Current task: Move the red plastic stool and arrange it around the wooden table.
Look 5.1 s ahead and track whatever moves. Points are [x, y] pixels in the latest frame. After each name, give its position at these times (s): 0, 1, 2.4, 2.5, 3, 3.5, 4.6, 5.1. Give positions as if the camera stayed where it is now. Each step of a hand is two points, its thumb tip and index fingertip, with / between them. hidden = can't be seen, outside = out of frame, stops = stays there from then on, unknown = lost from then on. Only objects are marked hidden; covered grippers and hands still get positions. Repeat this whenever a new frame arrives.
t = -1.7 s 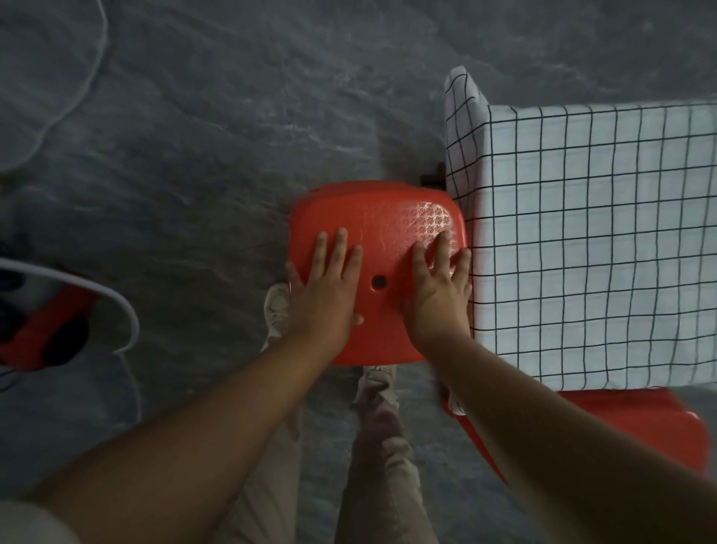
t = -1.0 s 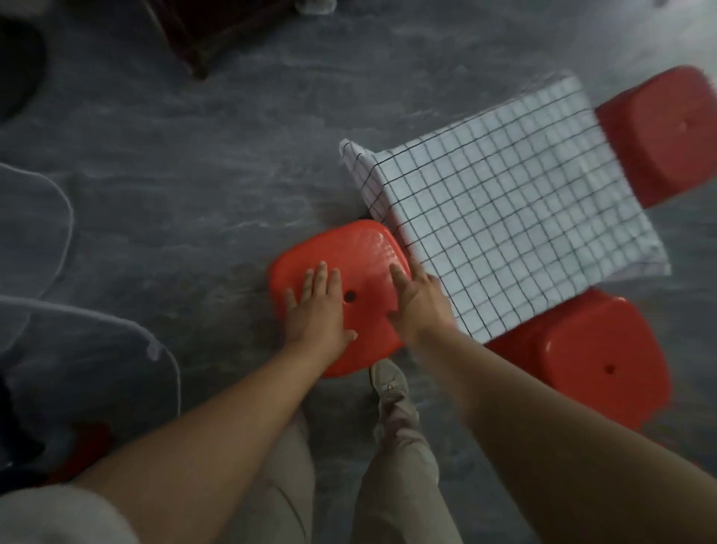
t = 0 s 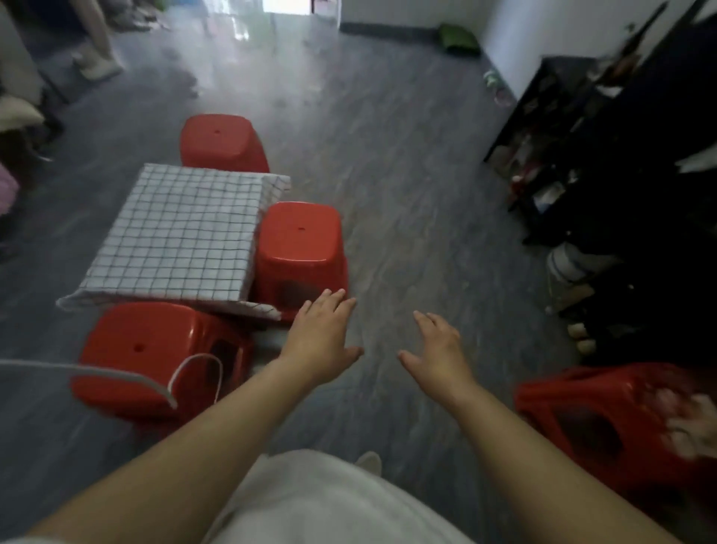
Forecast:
red stool with floral seat: [633, 424] [633, 424] [633, 424] [633, 424] [630, 422] [628, 422] [634, 384] [553, 347]
left hand: [366, 346]/[355, 290] [622, 364]/[645, 333] [716, 394]/[716, 369] [711, 405]/[708, 374] [696, 425]/[684, 378] [695, 425]/[680, 379] [703, 380]/[682, 324] [622, 360]/[566, 304]
right hand: [398, 352]/[418, 312] [636, 415]/[678, 418] outside outside [687, 431]/outside [682, 427]/outside [705, 384]/outside [623, 348]/[651, 305]

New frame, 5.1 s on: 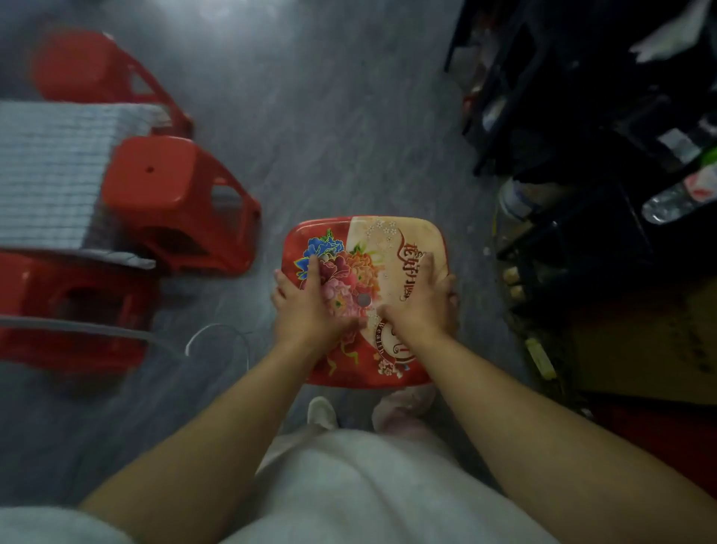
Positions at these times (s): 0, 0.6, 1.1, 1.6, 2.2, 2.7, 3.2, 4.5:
red stool with floral seat: [365, 299] [160, 322] [25, 391] outside outside outside outside outside
left hand: [367, 320]/[309, 251] [160, 338]/[59, 314] [27, 398]/outside outside outside outside outside outside
right hand: [379, 305]/[431, 252] [172, 319]/[193, 244] [32, 381]/[28, 303] outside outside outside outside outside

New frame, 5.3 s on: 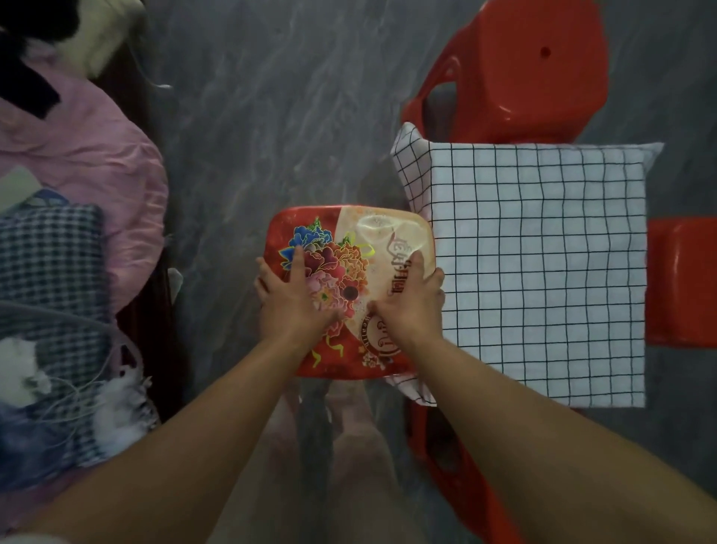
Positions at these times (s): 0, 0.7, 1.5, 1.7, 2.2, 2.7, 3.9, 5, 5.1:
red stool with floral seat: [351, 292] [353, 294] [350, 288] [351, 281] [358, 266] [350, 259] [299, 263] [265, 241] [265, 241]
left hand: [345, 305]/[293, 242] [335, 289]/[295, 238] [331, 290]/[296, 235] [328, 290]/[296, 236] [333, 296]/[293, 240] [337, 314]/[303, 252] [267, 315]/[233, 248] [492, 519]/[504, 450] outside/[537, 469]
right hand: [372, 299]/[421, 250] [360, 285]/[400, 244] [362, 284]/[400, 241] [362, 284]/[401, 241] [354, 286]/[397, 245] [351, 295]/[401, 260] [279, 295]/[315, 254] [495, 487]/[551, 473] [516, 513]/[588, 506]

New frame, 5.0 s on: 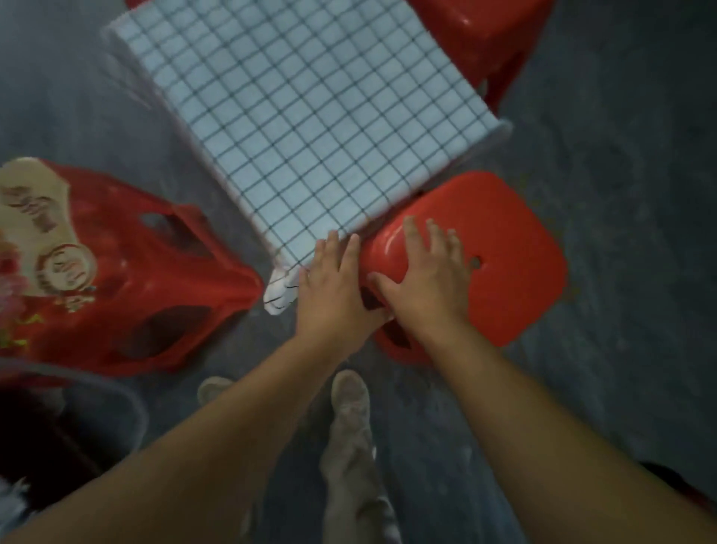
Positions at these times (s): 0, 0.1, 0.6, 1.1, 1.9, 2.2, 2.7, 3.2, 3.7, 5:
plain red plastic stool: [475, 264] [475, 264] [474, 261] [472, 263] [497, 317] [505, 322] [504, 320] [503, 319] [510, 333] [500, 335]
left hand: [392, 308]/[351, 229] [438, 314]/[398, 224] [447, 335]/[421, 240] [456, 338]/[423, 237] [487, 399]/[453, 294] [495, 402]/[461, 297] [490, 396]/[465, 293] [491, 398]/[463, 294] [502, 415]/[473, 310] outside
right hand: [370, 273]/[413, 215] [416, 284]/[472, 218] [450, 309]/[500, 237] [475, 259]/[527, 206] [504, 316]/[552, 253] [512, 322]/[564, 260] [513, 319]/[565, 258] [513, 317]/[565, 258] [526, 336]/[578, 275] outside

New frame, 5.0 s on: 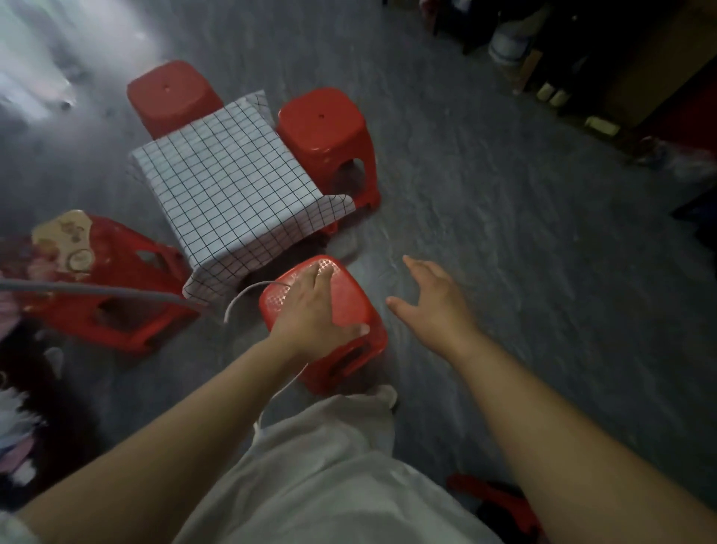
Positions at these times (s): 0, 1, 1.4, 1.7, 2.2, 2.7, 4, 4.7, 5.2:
plain red plastic stool: [326, 135] [326, 135] [326, 135] [326, 135] [326, 135] [322, 127] [352, 139] [351, 123] [348, 121]
left hand: [368, 326]/[329, 260] [507, 147]/[447, 120] [463, 95]/[410, 80] [436, 50]/[386, 39] [389, 39]/[346, 50] [336, 74]/[307, 90] [349, 102]/[318, 123] [347, 90]/[321, 104] outside/[362, 0]
right hand: [388, 297]/[408, 254] [505, 140]/[501, 104] [470, 84]/[460, 57] [448, 46]/[434, 26] [391, 21]/[370, 9] [338, 43]/[322, 39] [339, 95]/[314, 82] [342, 73]/[322, 70] outside

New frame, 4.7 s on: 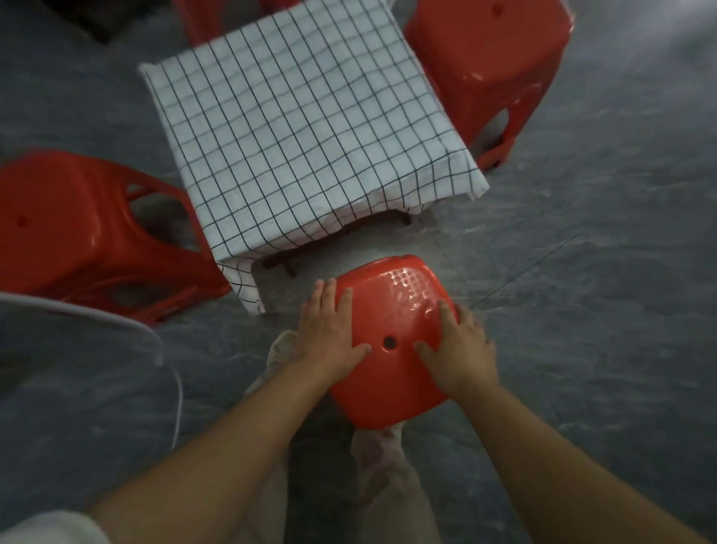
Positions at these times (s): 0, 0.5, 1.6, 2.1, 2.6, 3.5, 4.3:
plain red plastic stool: [491, 54] [491, 54] [491, 54] [491, 54] [491, 54] [491, 54] [481, 42]
left hand: [372, 343]/[344, 281] outside/[378, 455] outside outside outside outside outside/[509, 11]
right hand: [415, 340]/[444, 297] [441, 542]/[456, 438] outside outside outside outside outside

